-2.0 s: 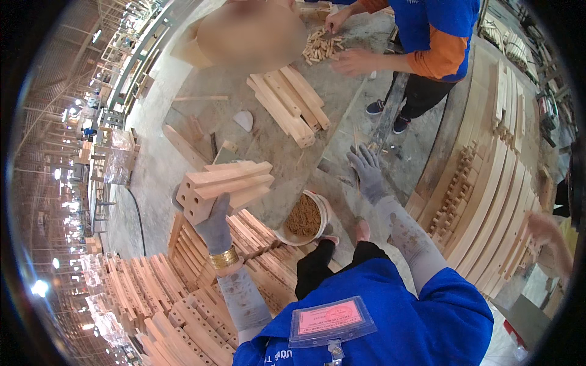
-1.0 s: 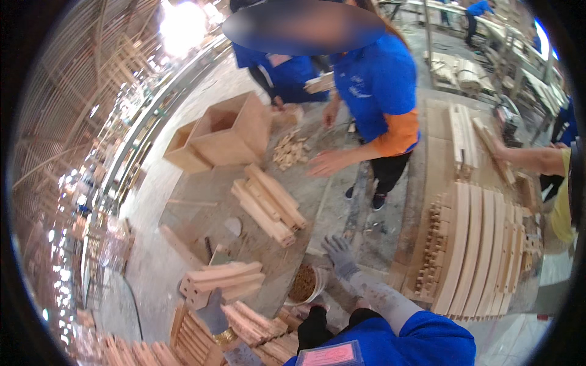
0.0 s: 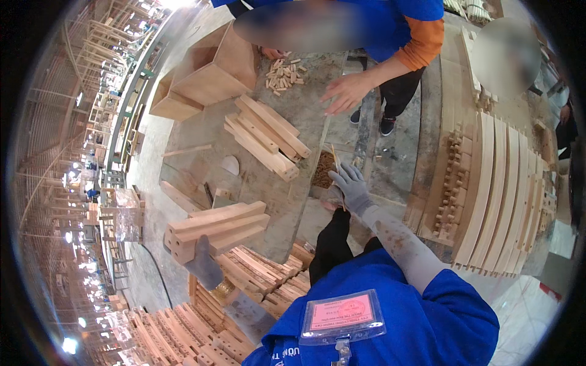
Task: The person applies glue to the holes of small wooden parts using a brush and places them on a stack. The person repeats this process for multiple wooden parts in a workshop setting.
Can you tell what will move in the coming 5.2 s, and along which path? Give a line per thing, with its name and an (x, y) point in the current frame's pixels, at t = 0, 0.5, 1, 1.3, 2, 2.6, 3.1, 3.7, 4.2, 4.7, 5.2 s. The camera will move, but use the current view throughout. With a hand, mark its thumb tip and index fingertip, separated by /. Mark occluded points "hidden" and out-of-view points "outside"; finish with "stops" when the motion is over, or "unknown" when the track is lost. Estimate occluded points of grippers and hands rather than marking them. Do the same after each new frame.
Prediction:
bundle of drilled wooden parts: (216, 230) (196, 222) (199, 234) (188, 229) (219, 242) (209, 247) (212, 313) (241, 289) (238, 284) (236, 274) (235, 280)
thin wooden glue stick: (338, 169) (340, 171) (191, 162) (152, 166) (250, 226) (213, 240) (234, 205) (238, 209) (239, 203) (188, 215) (183, 271)
left hand: (205, 234)/(174, 226) (217, 216)/(181, 220) (221, 229)/(188, 219) (206, 228)/(181, 217) (226, 239)/(188, 234) (239, 241)/(206, 232) (224, 312)/(197, 307) (255, 283)/(228, 283) (253, 280)/(226, 280) (249, 273)/(222, 272) (251, 273)/(218, 272)
right hand: (336, 186)/(331, 172) (336, 189)/(329, 173) (191, 166)/(180, 158) (149, 169)/(144, 163) (238, 235)/(226, 212) (212, 259)/(192, 229) (228, 211)/(228, 207) (233, 216)/(238, 212) (234, 206)/(235, 207) (183, 216)/(190, 217) (190, 291)/(189, 285)

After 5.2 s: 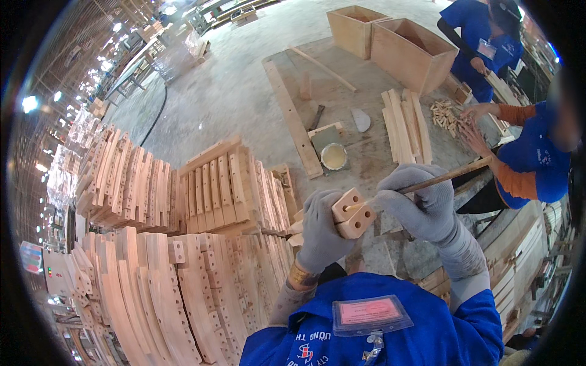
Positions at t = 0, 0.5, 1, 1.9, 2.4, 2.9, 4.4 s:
bundle of drilled wooden parts: (346, 215) (347, 219) (350, 218) (346, 219) (345, 222) (338, 220) (311, 202)
thin wooden glue stick: (423, 184) (419, 193) (433, 177) (428, 172) (400, 187) (416, 158) (373, 158)
left hand: (364, 223)/(345, 196) (365, 227)/(348, 200) (367, 228)/(347, 198) (365, 231)/(341, 198) (364, 231)/(343, 199) (353, 227)/(330, 199) (324, 207)/(301, 186)
right hand: (381, 199)/(383, 193) (376, 212)/(378, 200) (394, 188)/(392, 183) (388, 188)/(389, 183) (359, 211)/(362, 201) (373, 173)/(370, 174) (345, 172)/(347, 170)

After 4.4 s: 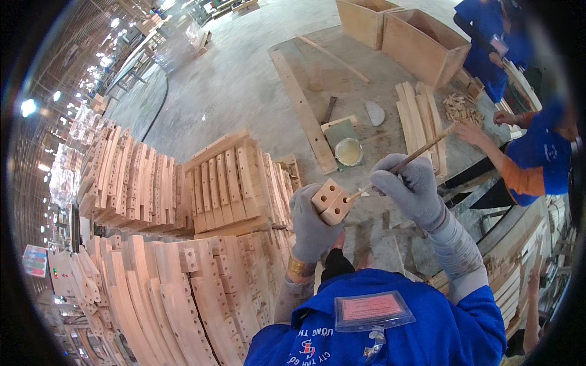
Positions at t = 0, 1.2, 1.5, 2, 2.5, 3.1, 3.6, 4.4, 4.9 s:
bundle of drilled wooden parts: (331, 203) (322, 218) (318, 217) (326, 206) (348, 198) (351, 197) (369, 176) (286, 175) (325, 197)
thin wooden glue stick: (403, 163) (356, 146) (350, 146) (381, 137) (418, 167) (451, 170) (429, 164) (375, 148) (368, 194)
left hand: (343, 208)/(321, 187) (337, 224)/(313, 206) (332, 220)/(307, 205) (338, 211)/(317, 196) (360, 206)/(339, 184) (364, 205)/(339, 178) (393, 198)/(361, 155) (330, 223)/(327, 194) (295, 208)/(307, 183)
right hand: (374, 178)/(375, 175) (350, 147)/(352, 144) (343, 150)/(346, 147) (373, 136)/(368, 141) (392, 184)/(389, 182) (446, 162)/(434, 164) (427, 158)/(421, 145) (369, 145)/(357, 124) (357, 180)/(345, 164)

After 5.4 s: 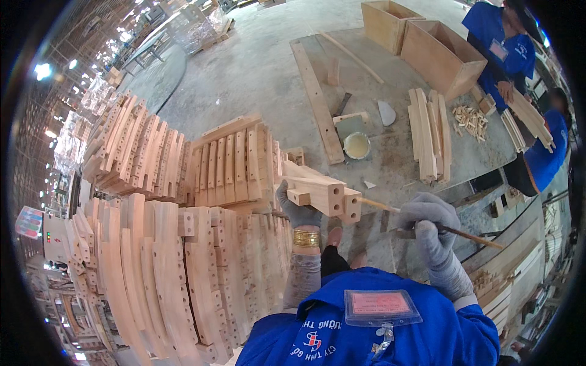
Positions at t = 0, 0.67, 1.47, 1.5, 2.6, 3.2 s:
thin wooden glue stick: (428, 222) (430, 223) (406, 145) (399, 143) (399, 134) (413, 190)
right hand: (416, 218)/(404, 210) (390, 221)/(390, 205) (395, 145)/(392, 146) (388, 144)/(387, 145) (390, 134)/(382, 137) (381, 196)/(384, 187)

